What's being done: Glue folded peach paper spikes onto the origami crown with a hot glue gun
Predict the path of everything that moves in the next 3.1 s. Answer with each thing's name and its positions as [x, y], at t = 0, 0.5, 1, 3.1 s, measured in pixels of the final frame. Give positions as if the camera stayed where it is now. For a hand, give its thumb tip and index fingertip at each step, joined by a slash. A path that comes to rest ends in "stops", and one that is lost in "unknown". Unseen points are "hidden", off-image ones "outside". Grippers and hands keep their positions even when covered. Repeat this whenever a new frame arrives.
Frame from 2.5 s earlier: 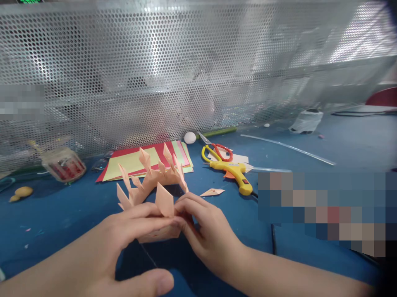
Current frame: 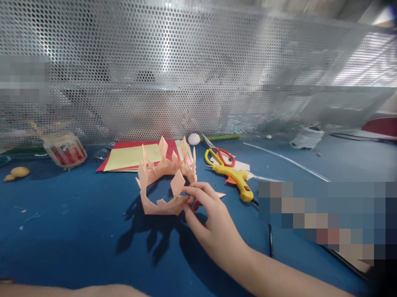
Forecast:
right hand: [189, 206]/[177, 193] [190, 209]/[178, 196] [231, 169]/[231, 168] [245, 190]/[246, 196]

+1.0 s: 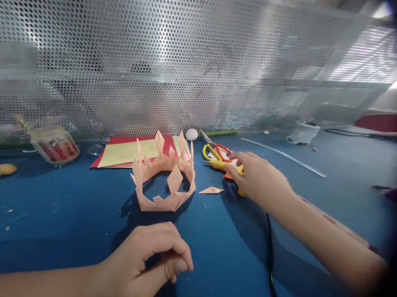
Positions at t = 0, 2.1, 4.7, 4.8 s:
yellow hot glue gun: [228, 168] [233, 177] [229, 194] [228, 194]
right hand: [229, 164]/[229, 163] [242, 186]/[243, 191] [237, 195]/[246, 203] [238, 194]/[245, 202]

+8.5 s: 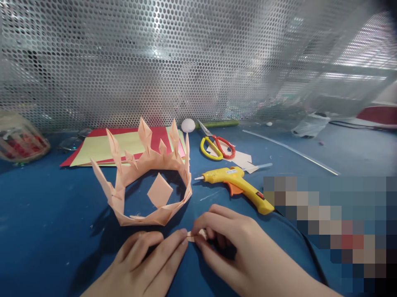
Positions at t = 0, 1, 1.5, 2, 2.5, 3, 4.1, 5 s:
left hand: [162, 271]/[185, 241] [155, 268]/[187, 247] [156, 281]/[188, 245] [173, 295]/[189, 244] [174, 294]/[190, 244] outside/[191, 244] outside/[190, 245] outside/[191, 242]
right hand: [205, 239]/[199, 250] [203, 240]/[198, 248] [200, 241]/[196, 258] unknown

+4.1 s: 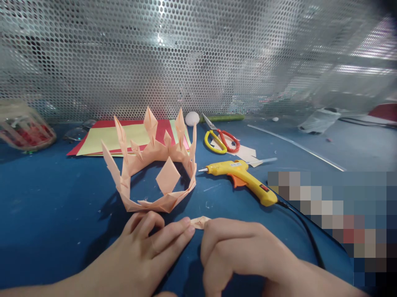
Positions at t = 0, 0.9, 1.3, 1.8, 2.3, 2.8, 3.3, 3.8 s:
left hand: outside/[194, 230] [191, 292]/[194, 228] outside/[194, 230] outside/[193, 229] [190, 289]/[194, 229] [186, 282]/[194, 230] [186, 287]/[196, 232] [188, 289]/[195, 230]
right hand: outside outside outside outside/[186, 295] outside/[183, 294] [184, 285]/outside [185, 278]/[190, 293] [212, 293]/outside

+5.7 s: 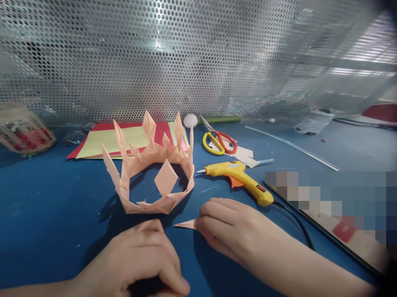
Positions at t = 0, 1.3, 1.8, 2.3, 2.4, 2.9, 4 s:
folded peach paper spike: [191, 224] [197, 225] [196, 220] [201, 208] [205, 199] [189, 269] [198, 253]
left hand: [176, 276]/outside [166, 273]/[197, 247] unknown
right hand: [205, 225]/[204, 241] [208, 221]/[206, 239] [203, 226]/[201, 223] [214, 207]/[212, 218] [215, 201]/[216, 210] outside/[191, 284] [207, 292]/[185, 290]

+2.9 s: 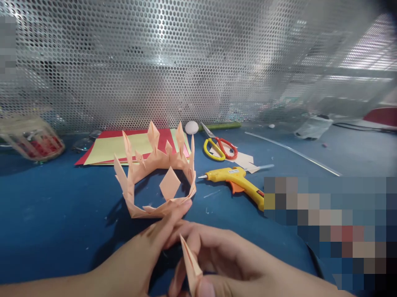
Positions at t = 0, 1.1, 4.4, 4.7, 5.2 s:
yellow hot glue gun: [237, 179] [237, 179] [237, 178] [235, 171] [235, 181]
folded peach paper spike: [192, 266] [201, 251] [164, 249] [164, 249] [175, 258]
left hand: [184, 290]/[190, 205] [184, 295]/[202, 223] [167, 229]/[153, 249] [168, 227]/[148, 250] [178, 237]/[179, 251]
right hand: outside/[195, 282] [208, 281]/[189, 284] [231, 190]/[249, 194] [238, 185]/[246, 182] [239, 191]/[250, 192]

